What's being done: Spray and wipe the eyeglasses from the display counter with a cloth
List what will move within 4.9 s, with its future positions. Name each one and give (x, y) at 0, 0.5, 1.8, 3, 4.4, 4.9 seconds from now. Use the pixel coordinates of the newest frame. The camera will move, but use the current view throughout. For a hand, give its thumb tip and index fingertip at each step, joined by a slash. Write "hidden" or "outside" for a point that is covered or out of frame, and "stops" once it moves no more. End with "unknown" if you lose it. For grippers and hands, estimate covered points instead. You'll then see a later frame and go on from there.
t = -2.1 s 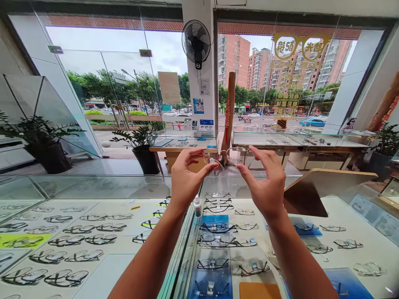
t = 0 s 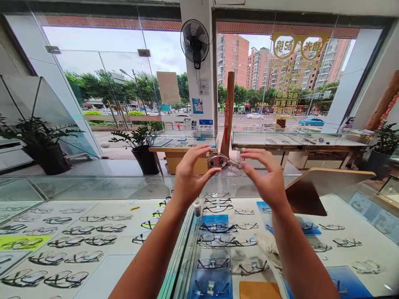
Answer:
thin metal-framed eyeglasses: (224, 162) (224, 166) (225, 172) (227, 172) (228, 195) (219, 199)
black-framed eyeglasses: (218, 201) (218, 201) (218, 201) (218, 201) (218, 201) (226, 202)
left hand: (220, 169)/(213, 149) (222, 173)/(222, 155) (224, 183)/(218, 157) (224, 169)/(222, 172) (223, 207)/(223, 204) (219, 204)/(219, 205)
right hand: (243, 163)/(241, 157) (235, 170)/(232, 172) (232, 175)/(231, 179) (231, 175)/(227, 175) (232, 174)/(254, 194) (249, 166)/(251, 165)

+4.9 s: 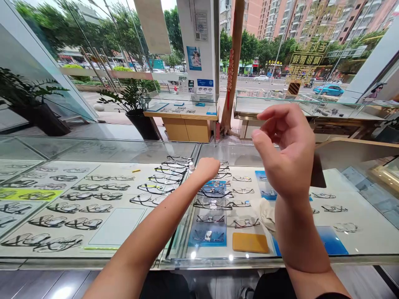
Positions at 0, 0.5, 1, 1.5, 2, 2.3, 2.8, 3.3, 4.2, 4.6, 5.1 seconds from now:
black-framed eyeglasses: (221, 174) (230, 149) hidden hidden hidden hidden hidden hidden (162, 94) hidden hidden
left hand: (215, 172)/(215, 173) (223, 154)/(222, 156) (218, 134)/(216, 135) (223, 140)/(220, 144) (224, 142)/(222, 146) (222, 140)/(221, 145) (204, 128)/(202, 133) (205, 133)/(201, 137) (191, 111)/(190, 117) (205, 120)/(202, 123) (222, 133)/(226, 134)
right hand: (256, 130)/(259, 127) (258, 133)/(258, 124) (233, 141)/(239, 137) (230, 145)/(237, 135) (233, 147)/(241, 142) (233, 146)/(242, 142) (245, 141)/(250, 136) (257, 131)/(259, 128) (222, 143)/(226, 144) (216, 147)/(218, 137) (220, 139)/(217, 134)

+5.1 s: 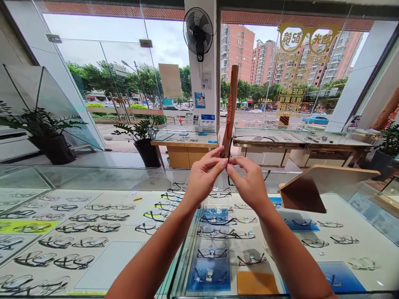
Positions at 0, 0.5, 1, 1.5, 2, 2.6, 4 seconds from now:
black-framed eyeglasses: (229, 161) (247, 167) (244, 177) (243, 184) (236, 189) (221, 195) (240, 187)
small spray bottle: (199, 196) (198, 195) (198, 194) (200, 186) (199, 194) (208, 197) (200, 192)
left hand: (228, 162)/(230, 162) (205, 180)/(203, 172) (202, 202)/(199, 196) (205, 189)/(204, 187) (192, 177)/(203, 196) (210, 190)/(209, 204) (206, 195)/(203, 193)
right hand: (226, 166)/(224, 163) (241, 171)/(235, 171) (239, 186)/(234, 186) (239, 185)/(234, 186) (232, 190)/(229, 193) (218, 203)/(216, 211) (237, 186)/(233, 191)

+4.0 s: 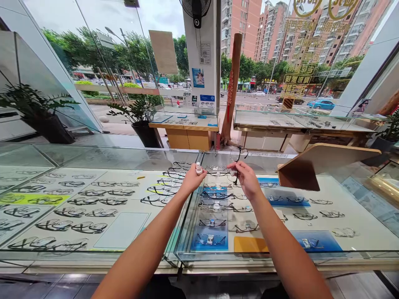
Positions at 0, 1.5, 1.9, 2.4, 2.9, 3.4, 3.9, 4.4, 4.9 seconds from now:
black-framed eyeglasses: (238, 164) (288, 165) (294, 168) (263, 160) (248, 157) (237, 164) (239, 163) (232, 170) (228, 173)
beige cleaning cloth: (279, 216) (279, 216) (271, 215) (238, 186) (209, 169) (215, 168) (232, 165) (226, 163) (221, 168)
left hand: (205, 173)/(203, 171) (279, 222)/(276, 207) (272, 197)/(270, 202) (236, 160)/(229, 164) (205, 137)/(203, 141) (216, 138)/(212, 141) (229, 156)/(225, 156) (221, 162)/(222, 162) (223, 161)/(219, 165)
right hand: (235, 163)/(232, 168) (287, 161)/(281, 165) (295, 165)/(287, 168) (262, 158)/(256, 162) (244, 157)/(239, 162) (237, 164)/(232, 169) (236, 165)/(232, 170) (229, 170)/(226, 176) (226, 175)/(225, 182)

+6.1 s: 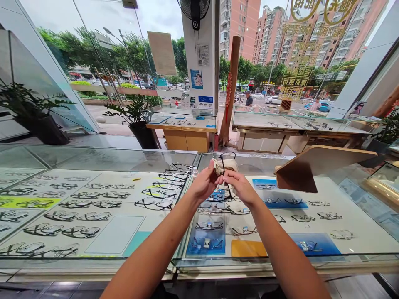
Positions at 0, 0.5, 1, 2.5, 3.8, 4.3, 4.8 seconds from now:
left hand: (215, 159)/(220, 174) (219, 164)/(222, 171) (220, 164)/(216, 170) (215, 160)/(220, 168) (223, 167)/(223, 172) (220, 165)/(221, 168) (222, 168)/(223, 168)

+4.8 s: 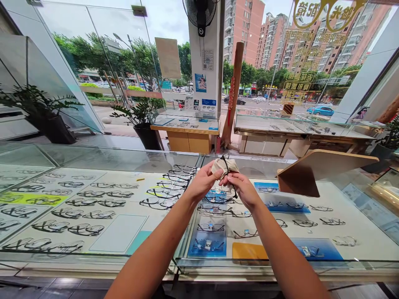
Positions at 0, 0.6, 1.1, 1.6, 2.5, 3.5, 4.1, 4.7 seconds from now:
black-framed eyeglasses: (227, 173) (225, 175) (225, 173) (233, 171) (238, 165) (237, 169) stops
beige cleaning cloth: (223, 167) (223, 169) (224, 168) (222, 168) (232, 187) (230, 183) stops
left hand: (225, 170)/(226, 170) (225, 167)/(223, 170) (225, 169)/(223, 168) (209, 157)/(219, 160) (234, 175)/(238, 173) (233, 176)/(236, 172) (230, 171)/(236, 172) (231, 176)/(237, 174)
right hand: (226, 177)/(223, 184) (223, 179)/(220, 186) (224, 178)/(221, 184) (232, 173)/(228, 179) (235, 169)/(229, 171) (234, 172)/(229, 173) stops

